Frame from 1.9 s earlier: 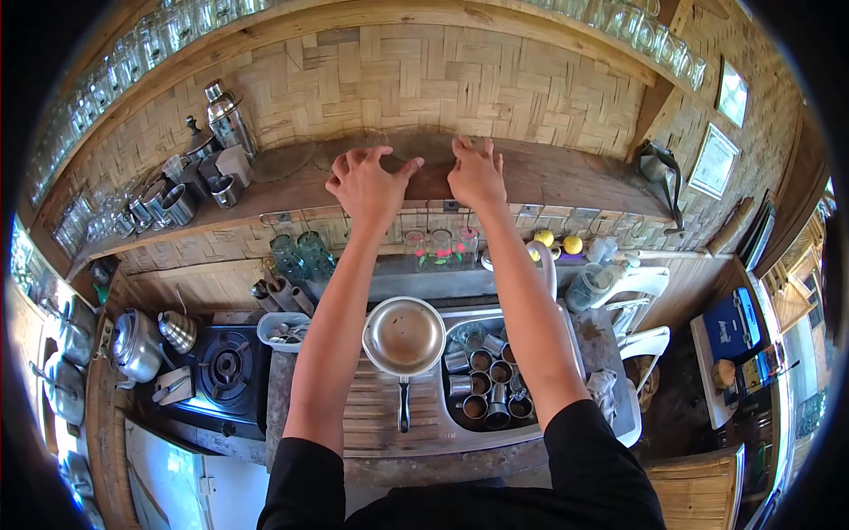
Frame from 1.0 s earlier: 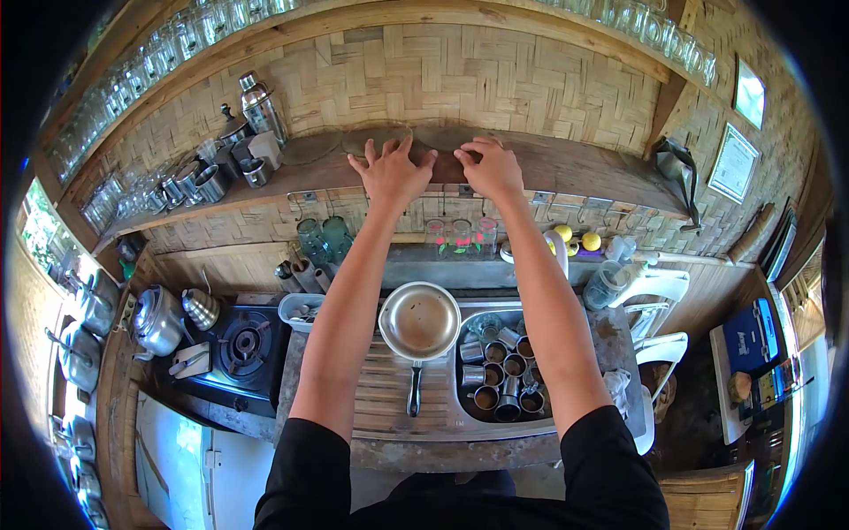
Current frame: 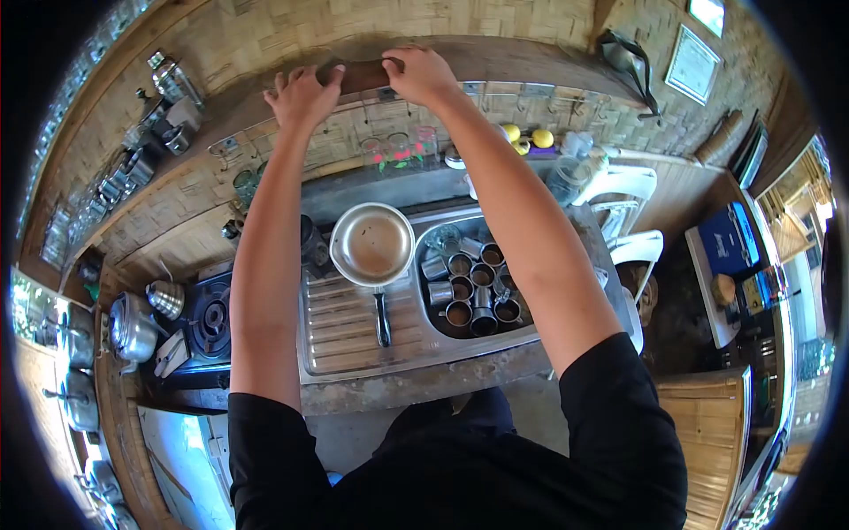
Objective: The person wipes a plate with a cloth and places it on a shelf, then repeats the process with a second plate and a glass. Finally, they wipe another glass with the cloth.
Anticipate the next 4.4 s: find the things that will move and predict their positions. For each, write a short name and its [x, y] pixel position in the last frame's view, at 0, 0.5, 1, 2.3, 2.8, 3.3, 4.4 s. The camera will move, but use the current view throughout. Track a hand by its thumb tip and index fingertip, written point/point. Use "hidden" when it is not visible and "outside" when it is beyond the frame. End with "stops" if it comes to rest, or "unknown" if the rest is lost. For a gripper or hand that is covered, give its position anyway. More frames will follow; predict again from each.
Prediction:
left hand: [341, 71]/[312, 65] [378, 189]/[380, 171] [498, 275]/[495, 266] [496, 226]/[497, 222] [503, 223]/[504, 219] [497, 229]/[497, 225] [502, 233]/[493, 228]
right hand: [388, 64]/[386, 58] [496, 188]/[493, 168] [542, 325]/[541, 317] [534, 233]/[532, 218] [523, 230]/[519, 220] [523, 230]/[517, 219] [545, 205]/[545, 203]

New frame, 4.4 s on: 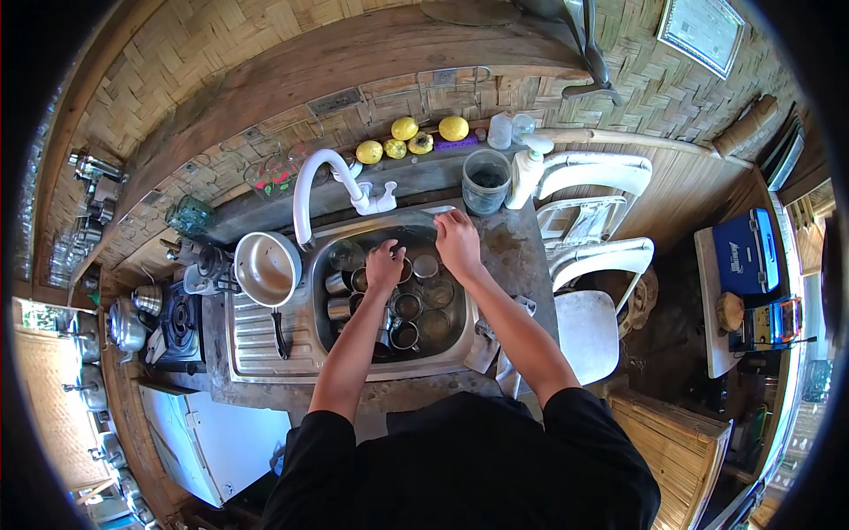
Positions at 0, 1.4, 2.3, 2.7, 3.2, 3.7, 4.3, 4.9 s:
clear glass plate: [417, 228] [435, 312] [409, 354] [415, 352] [414, 347] [406, 351] [414, 354] [414, 357]
grey cloth: [504, 326] [512, 317] [420, 355] [415, 384] [422, 386] [421, 345] [423, 356] [428, 369]
left hand: [403, 248]/[395, 242] [418, 321]/[415, 307] [380, 357]/[417, 327] [373, 343]/[419, 318] [362, 342]/[417, 310] [418, 368]/[386, 317] [379, 360]/[405, 321] [382, 346]/[423, 330]
right hand: [440, 222]/[439, 220] [514, 337]/[524, 317] [417, 386]/[420, 337] [425, 408]/[397, 372] [424, 413]/[394, 375] [422, 379]/[410, 340] [425, 380]/[409, 338] [431, 392]/[405, 355]

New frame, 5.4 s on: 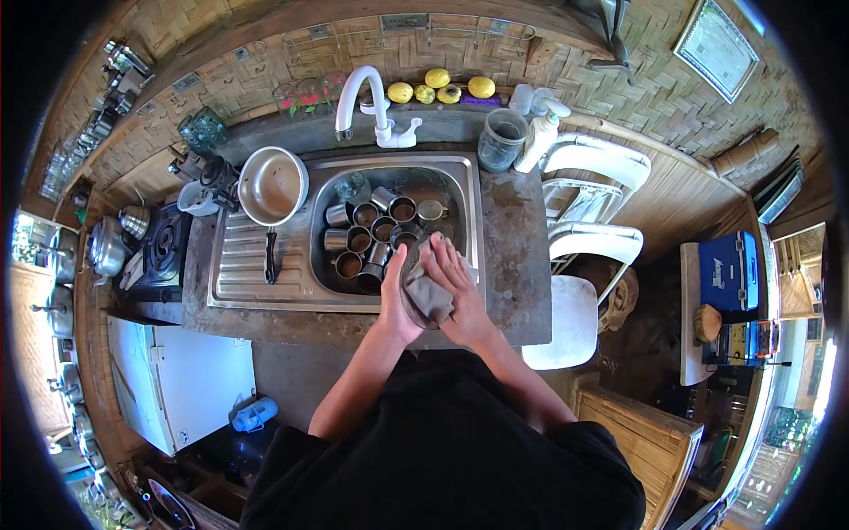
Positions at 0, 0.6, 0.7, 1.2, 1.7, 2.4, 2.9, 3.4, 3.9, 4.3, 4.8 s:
clear glass plate: [422, 280] [409, 278] [409, 275] [440, 290] [419, 296] [423, 272] [426, 244] [419, 242] [416, 262] [401, 246] [401, 259]
grey cloth: [428, 290] [417, 281] [417, 277] [444, 293] [432, 285] [441, 265] [452, 253] [452, 249] [443, 251] [440, 262] [441, 248]
left hand: [394, 245]/[438, 240] [393, 255]/[420, 242] [406, 270]/[416, 248] [459, 321]/[438, 255] [420, 261]/[415, 261] [398, 248]/[395, 248] [387, 255]/[391, 254] [390, 232]/[401, 241] [397, 240]/[393, 256] [358, 233]/[370, 246] [377, 247]/[380, 263]
right hand: [434, 301]/[428, 247] [419, 282]/[420, 228] [413, 282]/[425, 229] [425, 291]/[428, 265] [433, 286]/[431, 253] [445, 265]/[458, 228] [454, 252]/[464, 219] [447, 256]/[462, 218] [442, 254]/[442, 219] [426, 280]/[450, 237] [447, 266]/[442, 218]

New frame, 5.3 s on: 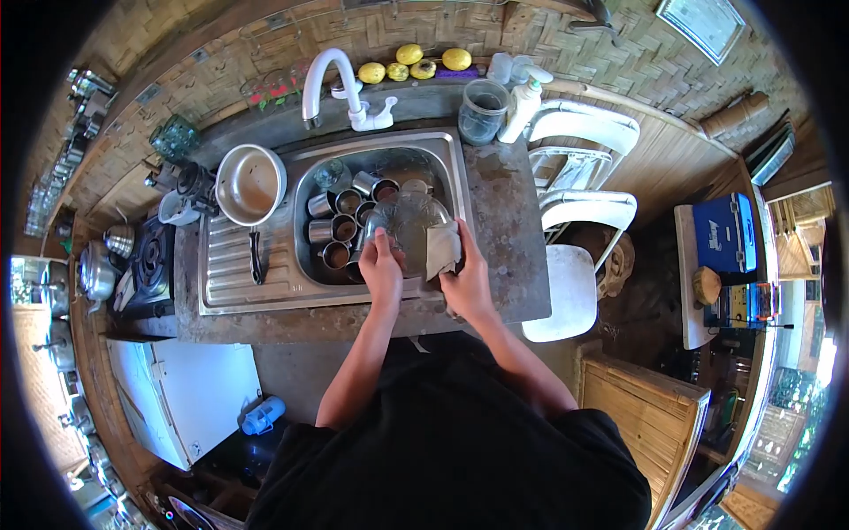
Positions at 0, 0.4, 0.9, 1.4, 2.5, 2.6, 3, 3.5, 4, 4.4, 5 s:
clear glass plate: [409, 235] [400, 231] [323, 221] [277, 43] outside outside outside stops
grey cloth: [443, 252] [478, 254] [492, 258] stops
left hand: [377, 228]/[392, 242] [369, 220]/[381, 234] [275, 226]/[297, 232] [211, 78]/[212, 76] outside outside [203, 26]/[203, 13] [209, 19]/[219, 11] [207, 18]/[210, 6] [187, 91]/[182, 78] [366, 219]/[369, 214]
right hand: [449, 265]/[460, 217] [479, 275]/[487, 222] [361, 225]/[359, 190] [306, 32]/[322, 14] outside outside outside outside outside outside [424, 185]/[427, 171]

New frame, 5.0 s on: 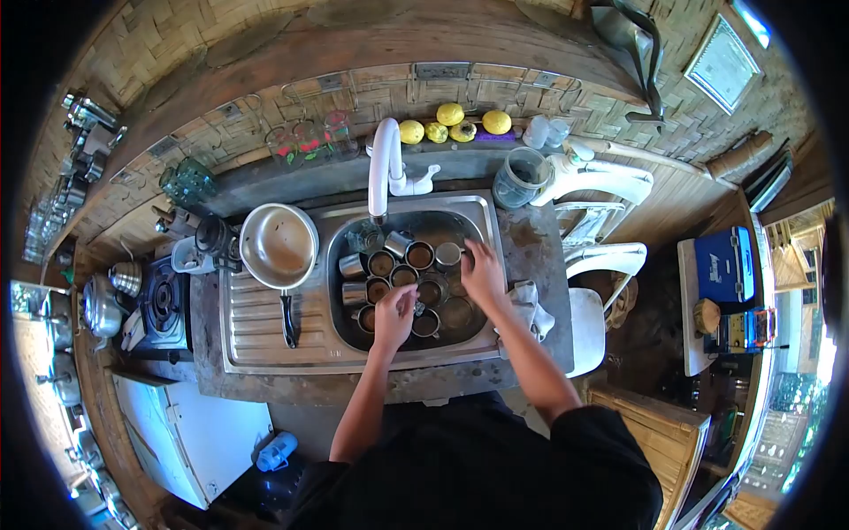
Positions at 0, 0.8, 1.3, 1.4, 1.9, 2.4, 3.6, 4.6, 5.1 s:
clear glass plate: [448, 238] [466, 220] [471, 283] [467, 292] [459, 336] [442, 338] [458, 336] [462, 340] [449, 342]
grey cloth: [528, 314] [528, 314] [528, 314] [528, 314] [528, 314] [515, 308] [452, 340] [455, 345] [459, 329]
left hand: [410, 293]/[413, 287] [393, 303]/[391, 294] [455, 295]/[442, 270] [457, 304]/[443, 278] [412, 336]/[451, 304] [402, 338]/[438, 313] [429, 330]/[463, 311] [419, 338]/[464, 304] [421, 347]/[432, 297]
right hand: [465, 257]/[468, 242] [496, 220]/[501, 221] [506, 273]/[508, 274] [500, 278]/[503, 280] [465, 303]/[459, 296] [508, 312]/[533, 287] [461, 368]/[454, 338] [472, 367]/[452, 357] [475, 353]/[466, 333]

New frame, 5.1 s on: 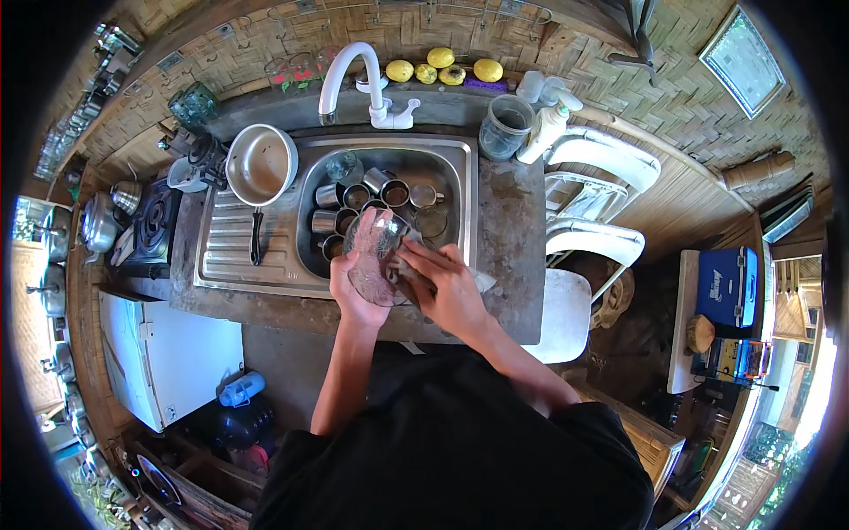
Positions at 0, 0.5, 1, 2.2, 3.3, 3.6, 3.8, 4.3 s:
clear glass plate: [381, 256] [389, 265] [380, 264] [404, 263] [384, 263] [381, 268] [390, 262] [379, 274]
grey cloth: [414, 265] [396, 260] [405, 251] [419, 265] [376, 250] [372, 262] [396, 256] [373, 266]
left hand: [346, 251]/[374, 209] [342, 242]/[382, 216] [340, 255]/[383, 219] [393, 235]/[398, 220] [368, 258]/[382, 253] [381, 269]/[387, 276] [390, 275]/[394, 282] [378, 278]/[386, 276]
right hand: [412, 280]/[403, 253] [401, 266]/[388, 241] [422, 264]/[396, 242] [418, 256]/[411, 241] [396, 265]/[402, 212] [385, 266]/[377, 239] [404, 239]/[397, 222] [387, 267]/[381, 251]

